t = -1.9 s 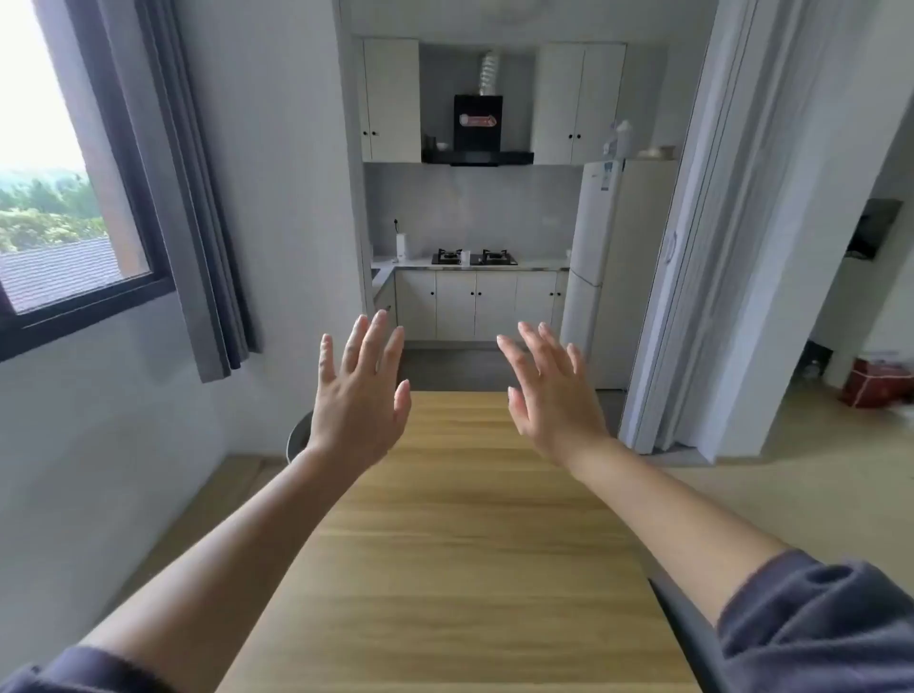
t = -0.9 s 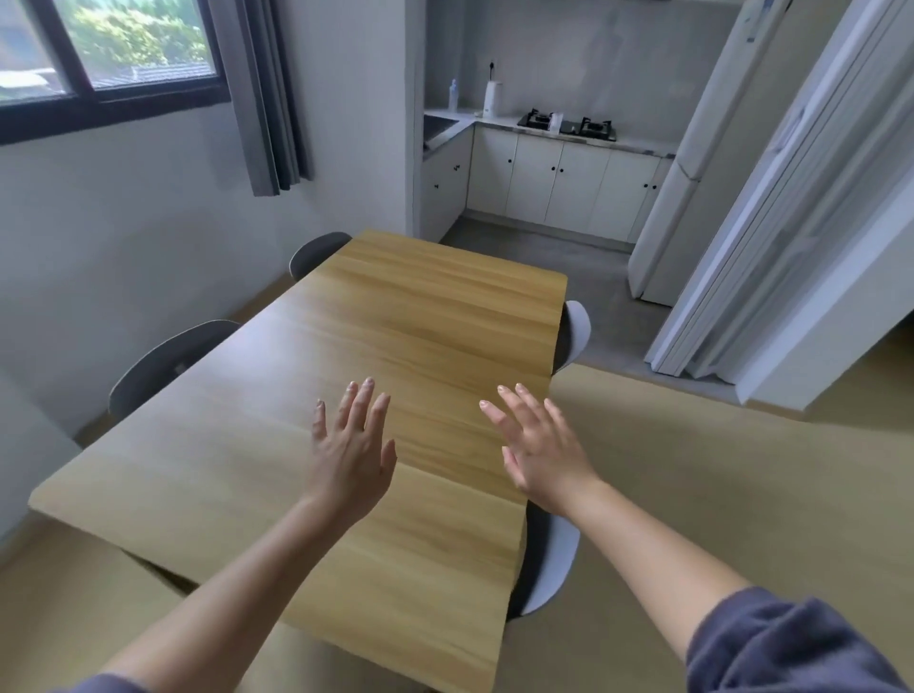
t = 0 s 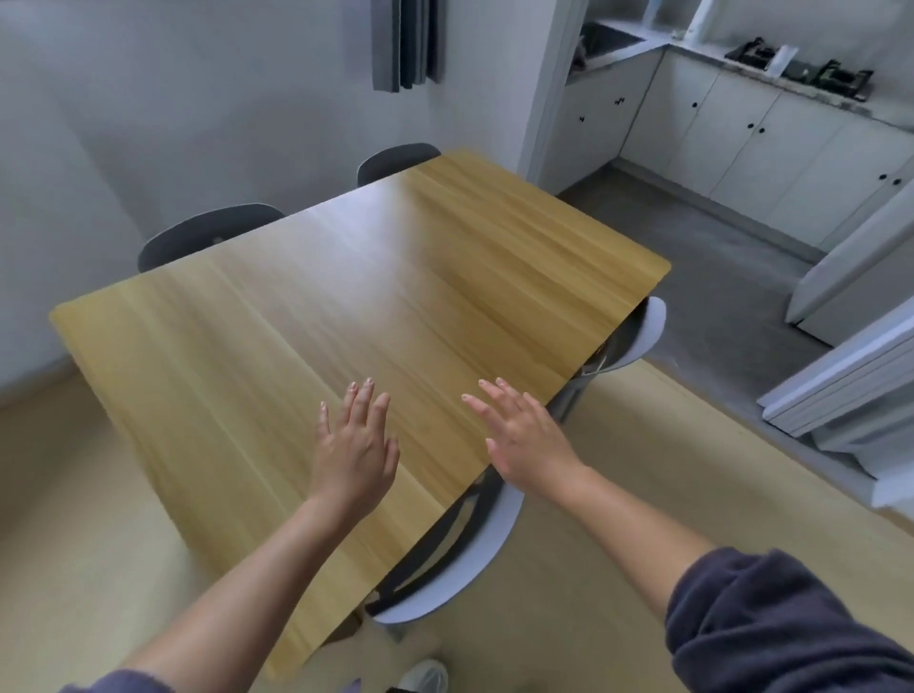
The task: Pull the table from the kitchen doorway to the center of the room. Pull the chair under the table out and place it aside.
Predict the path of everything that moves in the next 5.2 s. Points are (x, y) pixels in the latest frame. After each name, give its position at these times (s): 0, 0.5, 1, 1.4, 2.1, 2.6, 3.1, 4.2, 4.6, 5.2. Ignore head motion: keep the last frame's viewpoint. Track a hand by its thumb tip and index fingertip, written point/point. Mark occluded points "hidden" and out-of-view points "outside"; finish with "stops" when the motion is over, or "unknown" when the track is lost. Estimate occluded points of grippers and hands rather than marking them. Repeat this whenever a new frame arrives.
gray plastic chair: (460, 550) (460, 550) (453, 529) (447, 534) (459, 553) (476, 566) (519, 620) (587, 686) outside outside
left hand: (394, 433)/(384, 394) (468, 556)/(433, 528) (463, 598)/(459, 570) (443, 609)/(447, 596) (481, 638)/(487, 631) (524, 673)/(534, 674) outside outside outside outside
right hand: (491, 435)/(468, 388) (528, 500)/(493, 473) (529, 508)/(501, 505) (525, 505)/(508, 505) (558, 528)/(557, 537) (594, 548)/(604, 566) (671, 619)/(686, 644) outside outside outside

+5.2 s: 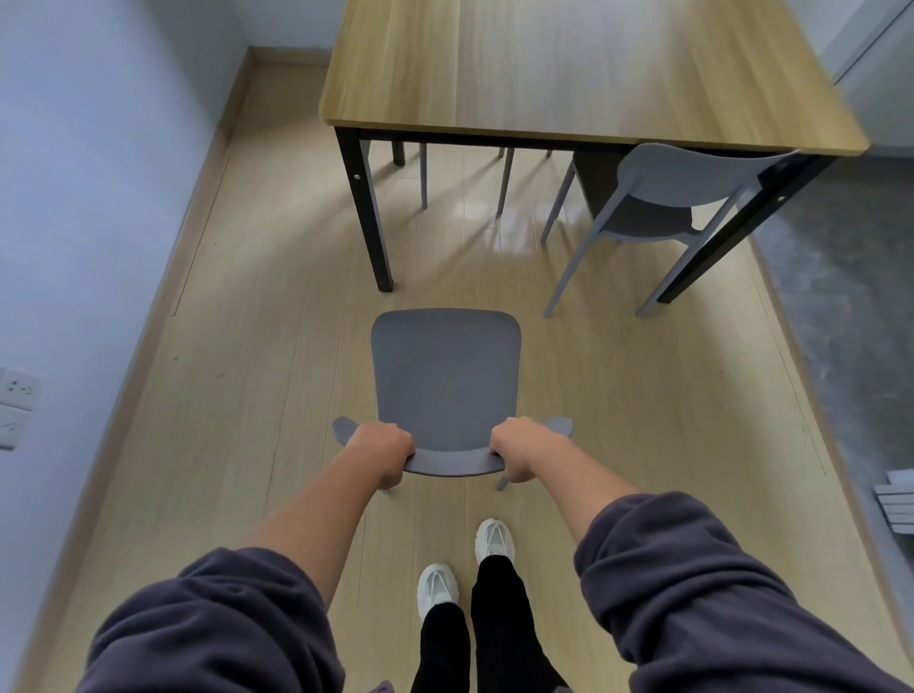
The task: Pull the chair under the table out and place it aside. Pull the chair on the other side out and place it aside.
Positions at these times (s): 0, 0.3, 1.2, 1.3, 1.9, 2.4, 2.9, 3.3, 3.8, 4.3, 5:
gray plastic chair: (447, 393) (447, 400) (424, 398) stops
gray plastic chair: (660, 200) (660, 200) (660, 200) (660, 200) (660, 200) (660, 200) (676, 201) (677, 204) (681, 205) (700, 204) (735, 245)
left hand: (383, 461)/(392, 463) (384, 472)/(396, 475) (572, 373)/(572, 336) (616, 352)/(612, 316) (757, 230)/(752, 202) (731, 150)/(734, 133) (685, 165)/(683, 170) (682, 162)/(676, 172) (683, 172)/(674, 183) (701, 203)/(692, 209) (736, 267)/(725, 276)
right hand: (512, 461)/(514, 462) (511, 475)/(511, 475) (675, 382)/(653, 336) (718, 365)/(693, 316) (856, 260)/(834, 206) (809, 172)/(791, 132) (774, 165)/(749, 168) (767, 163)/(747, 172) (771, 175)/(760, 180) (801, 197)/(806, 195) (850, 260)/(858, 260)

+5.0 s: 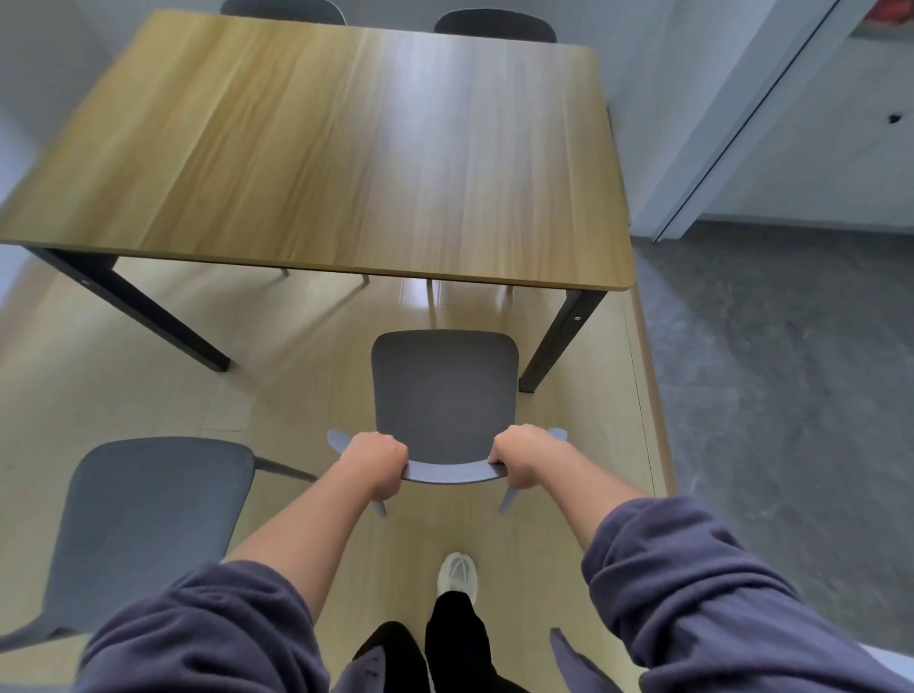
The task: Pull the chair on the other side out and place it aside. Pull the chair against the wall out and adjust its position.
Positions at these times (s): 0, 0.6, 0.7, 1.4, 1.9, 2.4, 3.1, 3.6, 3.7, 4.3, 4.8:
gray plastic chair: (446, 407) (440, 480) (439, 496) (435, 554) (432, 559) (433, 558) (432, 563) (402, 550) (402, 550) (402, 550) hidden
left hand: (384, 464)/(386, 467) (353, 605)/(356, 602) (346, 637)/(349, 630) outside outside outside outside outside/(565, 641) (650, 666)/(625, 596) (737, 413)/(721, 386) (733, 202)/(732, 194)
right hand: (520, 463)/(514, 473) (506, 622)/(495, 640) (505, 660)/(493, 678) outside outside outside outside (685, 672)/(645, 624) (730, 643)/(695, 590) (814, 427)/(787, 388) (818, 204)/(799, 190)

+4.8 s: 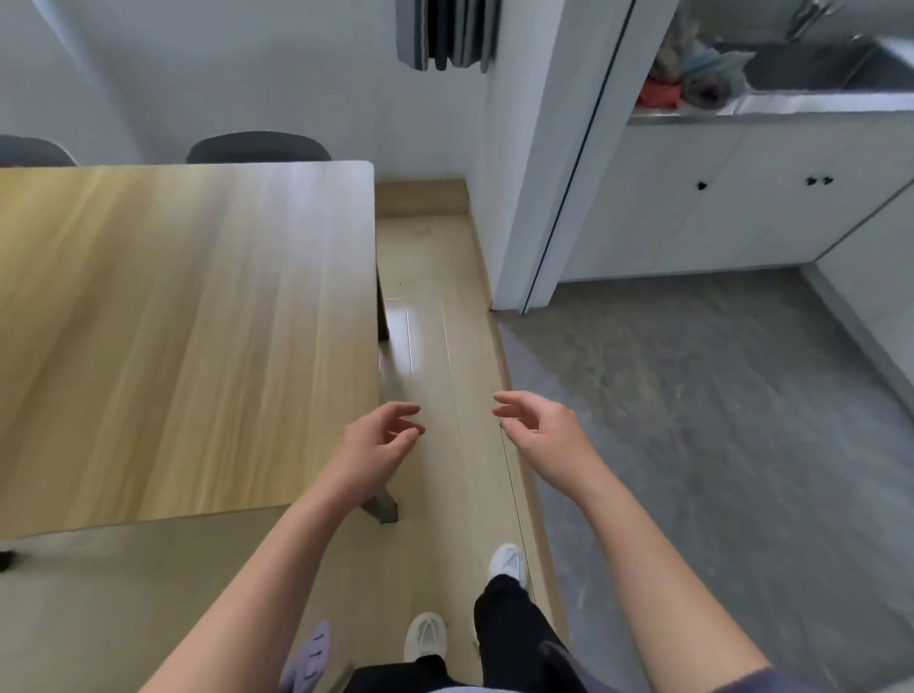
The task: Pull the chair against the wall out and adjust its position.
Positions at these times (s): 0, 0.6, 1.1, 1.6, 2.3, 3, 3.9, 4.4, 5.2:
gray plastic chair: (260, 149) (260, 149) (260, 149) (260, 149) (260, 149) (259, 157) (255, 133) (248, 112) (235, 114)
left hand: (411, 427)/(420, 407) (457, 195)/(456, 189) (384, 92)/(387, 92) (291, 77)/(292, 75) (256, 118)/(247, 132) (271, 147)/(266, 163) (274, 113)/(259, 127) (272, 88)/(261, 94) (252, 88)/(260, 94)
right hand: (507, 421)/(491, 397) (506, 166)/(497, 164) (435, 65)/(431, 64) (323, 33)/(317, 35) (220, 93)/(223, 111) (207, 150)/(230, 160) (214, 136)/(226, 134) (211, 110)/(227, 116) (193, 120)/(231, 118)

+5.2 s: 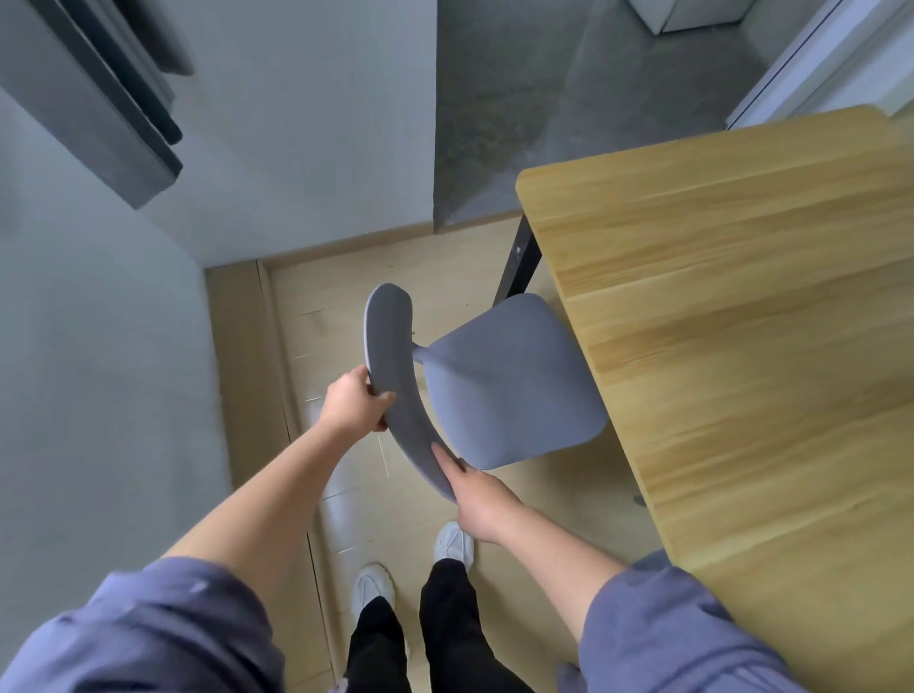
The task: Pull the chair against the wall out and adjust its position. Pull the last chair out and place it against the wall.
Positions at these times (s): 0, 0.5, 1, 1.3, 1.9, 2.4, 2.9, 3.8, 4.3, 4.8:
gray plastic chair: (486, 386) (471, 391) (413, 405) (379, 410) (318, 421) (311, 425) (310, 430) (323, 438) stops
gray plastic chair: (650, 563) (650, 563) (650, 563) (650, 563) (650, 563) (650, 563) (650, 563) (650, 563) (650, 563) (642, 632)
left hand: (386, 394)/(385, 384) (367, 408)/(376, 429) (268, 422)/(273, 444) (216, 430)/(217, 453) (110, 449)/(117, 469) (93, 447)/(86, 476) (92, 456)/(87, 454) outside/(386, 655) outside outside
right hand: (476, 499)/(438, 437) (472, 509)/(434, 450) (381, 533)/(347, 471) (332, 540)/(300, 479) (237, 564)/(211, 500) (215, 573)/(191, 504) (210, 574)/(185, 513) (581, 676)/(558, 599) outside outside

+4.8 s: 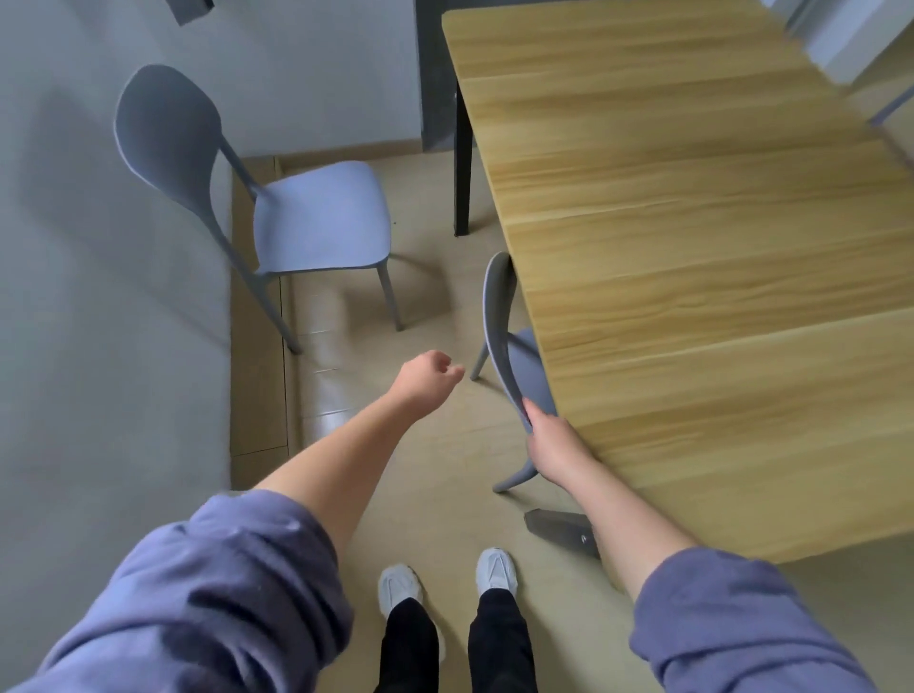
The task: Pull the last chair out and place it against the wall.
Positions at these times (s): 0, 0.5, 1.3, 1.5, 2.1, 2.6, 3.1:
gray plastic chair: (517, 364) (510, 360) (467, 394) (447, 399) (414, 409) (363, 418) (320, 423)
left hand: (458, 365)/(451, 372) (491, 347)/(494, 355) (348, 374)/(359, 381) (318, 379)/(325, 387) (262, 390)/(265, 397) (178, 405)/(177, 421) (105, 410)/(99, 425)
right hand: (543, 429)/(526, 389) (537, 440)/(527, 396) (436, 485)/(418, 444) (407, 492)/(391, 449) (348, 506)/(338, 462) (274, 520)/(260, 471) (201, 529)/(191, 473)

